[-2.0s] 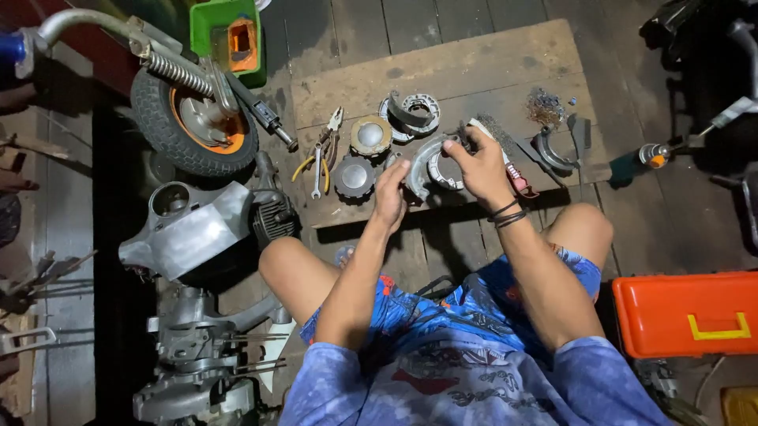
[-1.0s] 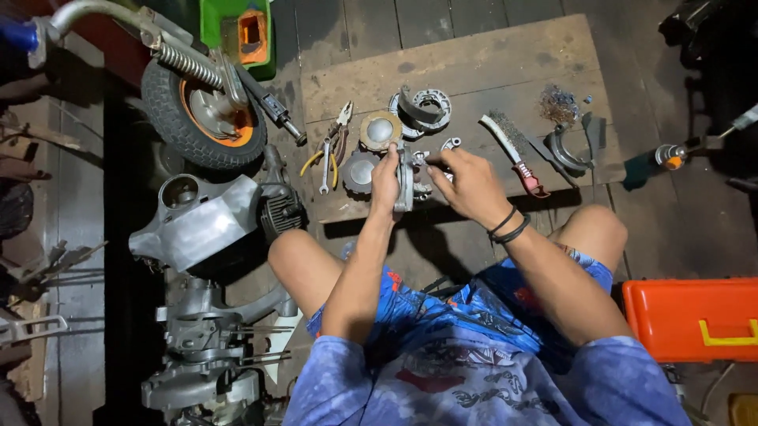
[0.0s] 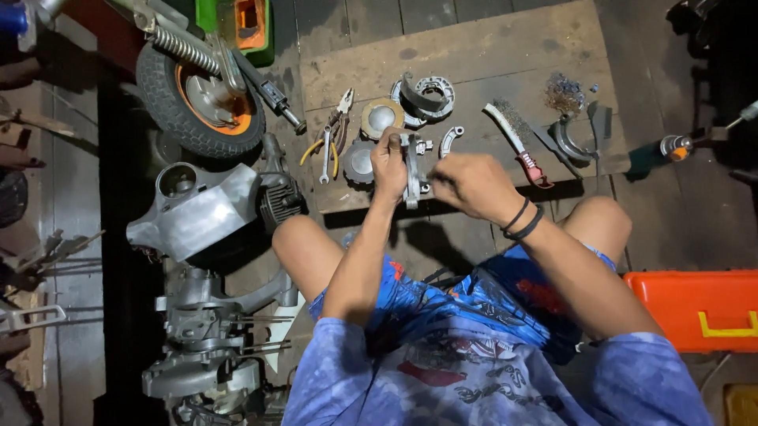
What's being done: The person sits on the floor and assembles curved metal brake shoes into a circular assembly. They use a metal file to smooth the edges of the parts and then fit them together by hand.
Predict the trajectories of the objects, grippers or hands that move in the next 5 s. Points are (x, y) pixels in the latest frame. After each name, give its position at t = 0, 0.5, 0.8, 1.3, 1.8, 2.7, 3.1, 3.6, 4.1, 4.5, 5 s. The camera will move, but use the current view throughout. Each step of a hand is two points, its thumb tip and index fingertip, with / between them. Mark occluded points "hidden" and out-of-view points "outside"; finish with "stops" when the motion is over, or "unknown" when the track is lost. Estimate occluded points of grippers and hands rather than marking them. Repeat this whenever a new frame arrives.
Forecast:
curved metal brake shoe: (412, 173) (416, 173) (413, 171) (415, 169) (418, 166) (414, 166) (413, 163) (417, 158) (420, 162) (415, 155) (418, 152)
small thin metal scraping tool: (429, 180) (433, 179) (432, 184) (434, 178) (438, 171) (469, 143) (442, 145) (429, 154) (433, 154) (427, 155) (434, 155)
left hand: (394, 132)/(415, 141) (407, 141)/(422, 138) (404, 137)/(413, 135) (404, 140)/(413, 136) (411, 140)/(418, 132) (417, 110)/(412, 118) (396, 127)/(411, 139) (403, 132)/(420, 137) (406, 131)/(427, 137) (405, 128)/(421, 132) (408, 119)/(406, 112)
right hand: (433, 186)/(447, 183) (438, 187)/(448, 181) (439, 192)/(446, 188) (440, 188)/(446, 178) (440, 179)/(448, 169) (470, 152)/(474, 142) (444, 154)/(448, 147) (430, 163)/(444, 162) (439, 162)/(444, 160) (429, 163)/(441, 164) (430, 162)/(449, 159)

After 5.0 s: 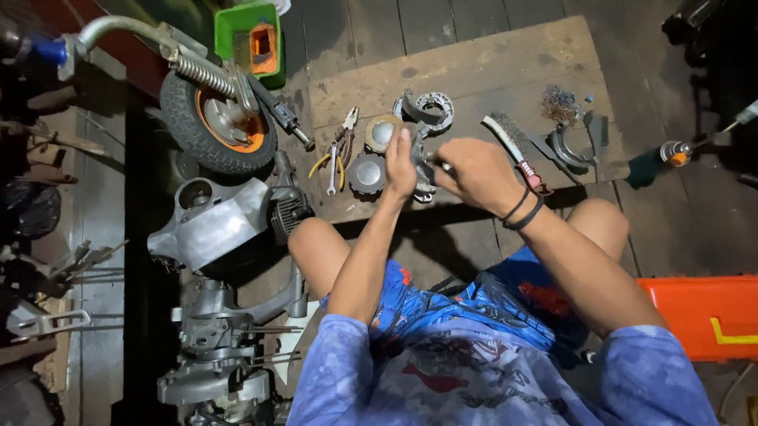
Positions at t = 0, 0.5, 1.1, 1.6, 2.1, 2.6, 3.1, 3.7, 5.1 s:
small thin metal scraping tool: (434, 162) (443, 169) (444, 158) (434, 179) (434, 179) (434, 179) (443, 170) (438, 177) hidden
left hand: (408, 129)/(407, 123) (395, 152)/(405, 145) (417, 167)/(404, 163) (420, 178)/(409, 171) (418, 176)/(408, 170) (412, 175)/(405, 167) (422, 178)/(411, 171) (422, 176)/(412, 165) (426, 166)/(418, 162)
right hand: (429, 168)/(448, 165) (436, 180)/(453, 174) (448, 164)/(451, 157) (439, 187)/(450, 185) (440, 187)/(448, 187) (440, 184)/(453, 187) (448, 178)/(456, 175) (446, 185)/(451, 181) (450, 186)/(453, 179)

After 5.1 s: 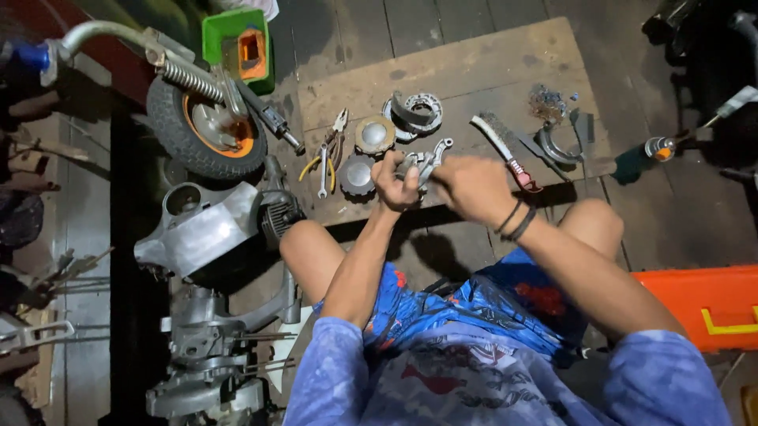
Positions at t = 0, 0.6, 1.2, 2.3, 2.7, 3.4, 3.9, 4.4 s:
curved metal brake shoe: (420, 172) (420, 172) (422, 171) (413, 183) (423, 178) (425, 180) (428, 184) (433, 188)
small thin metal scraping tool: hidden (435, 176) hidden (438, 169) (463, 149) (457, 143) stops
left hand: (417, 169)/(408, 166) (415, 174)/(406, 169) (415, 171)/(407, 169) (387, 155)/(393, 160) (414, 174)/(406, 171) (435, 189)/(419, 183) (441, 196)/(423, 191) (447, 202)/(425, 193)
right hand: (441, 188)/(443, 181) (438, 181)/(443, 177) (440, 178)/(442, 175) (449, 165)/(461, 164) (471, 152)/(481, 154) (463, 142)/(476, 149) (470, 144)/(483, 150) (463, 143)/(474, 147)

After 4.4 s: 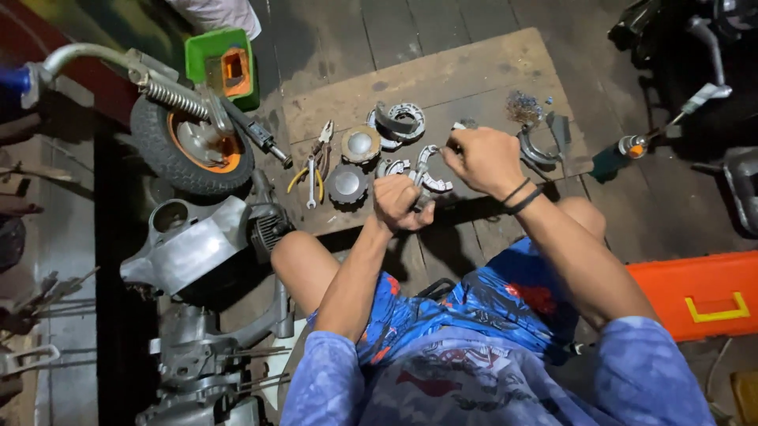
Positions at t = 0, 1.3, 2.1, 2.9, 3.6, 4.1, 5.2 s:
curved metal brake shoe: (422, 193) (411, 179) (414, 178) (412, 181) (410, 182) (407, 179) (404, 175)
small thin metal scraping tool: (444, 148) (438, 151) (428, 153) (437, 144) (436, 146) (439, 140) hidden
left hand: (436, 206)/(414, 198) (409, 153)/(398, 154) (403, 158)/(396, 156) (405, 163)/(408, 160) (400, 164)/(401, 159) (398, 165)/(398, 158) (395, 167)/(395, 159)
right hand: (449, 148)/(460, 151) (435, 156)/(441, 152) (429, 156)/(437, 159) (441, 145)/(449, 146) (436, 147)/(442, 150) (438, 143)/(448, 144) (429, 143)/(443, 152)

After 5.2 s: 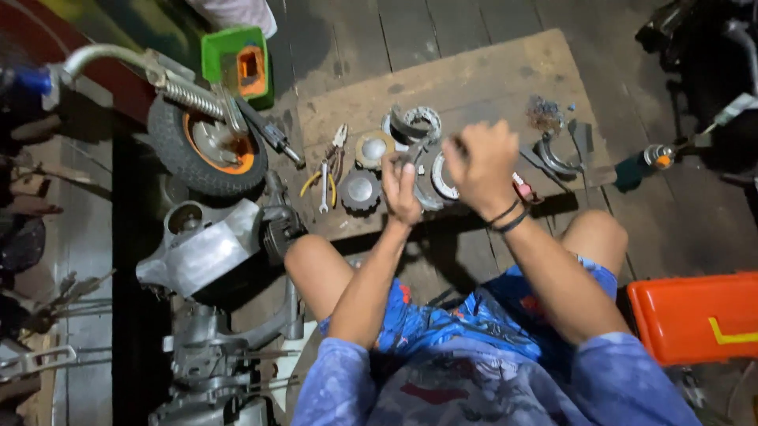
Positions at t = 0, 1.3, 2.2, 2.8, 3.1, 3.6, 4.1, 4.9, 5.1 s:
curved metal brake shoe: (417, 173) (419, 171) (428, 175) (427, 173) (422, 174) (429, 173) (414, 164) (449, 185) (446, 183)
small thin metal scraping tool: hidden (462, 132) (468, 144) (448, 156) (456, 155) (450, 155) (489, 147) (480, 179) (480, 179)
long flat metal file: (541, 164) (541, 164) (541, 164) (541, 164) (541, 164) (541, 164) (541, 164) (541, 164) (549, 146)
left hand: (408, 165)/(409, 157) (410, 161)/(410, 152) (440, 183)/(423, 160) (440, 178)/(422, 162) (438, 178)/(420, 165) (443, 181)/(425, 166) (429, 172)/(413, 155) (458, 193)/(447, 179) (455, 191)/(443, 178)
right hand: (444, 142)/(457, 150) (459, 136)/(467, 140) (473, 141)/(478, 141) (452, 157)/(459, 155) (464, 154)/(472, 157) (452, 158)/(462, 160) (494, 150)/(496, 148) (542, 174)/(553, 169) (542, 173)/(552, 168)

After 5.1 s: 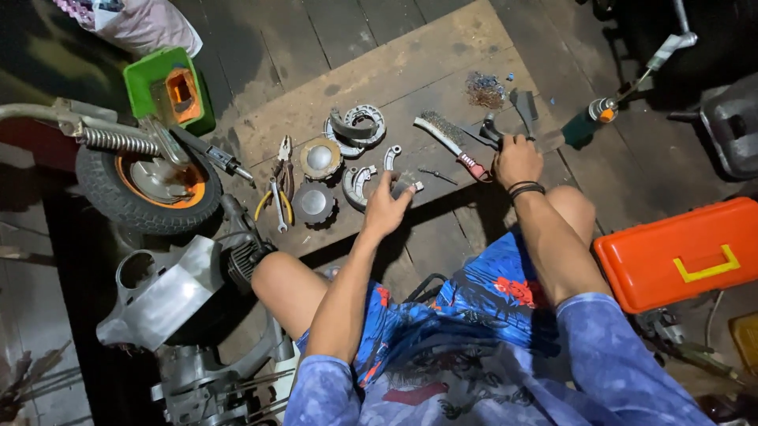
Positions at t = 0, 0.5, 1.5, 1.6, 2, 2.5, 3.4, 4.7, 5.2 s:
curved metal brake shoe: (403, 185) (389, 182) (372, 180) (373, 180) (379, 185) (380, 189) stops
long flat metal file: (486, 141) (486, 140) (445, 151) (452, 144) (435, 145) (359, 194) (346, 208) (342, 217) (354, 212)
left hand: (412, 192)/(400, 180) (398, 187)/(388, 176) (387, 183)/(368, 171) (390, 184)/(367, 167) (395, 182)/(380, 169) (396, 187)/(380, 174) (398, 188)/(383, 178) stops
right hand: (499, 153)/(508, 146) (504, 146)/(515, 145) (447, 149)/(450, 138) (447, 152)/(453, 147) (453, 128)/(456, 127) (417, 144)/(420, 144) (417, 151)/(422, 156) (415, 154)/(420, 160) (409, 161)/(416, 166)

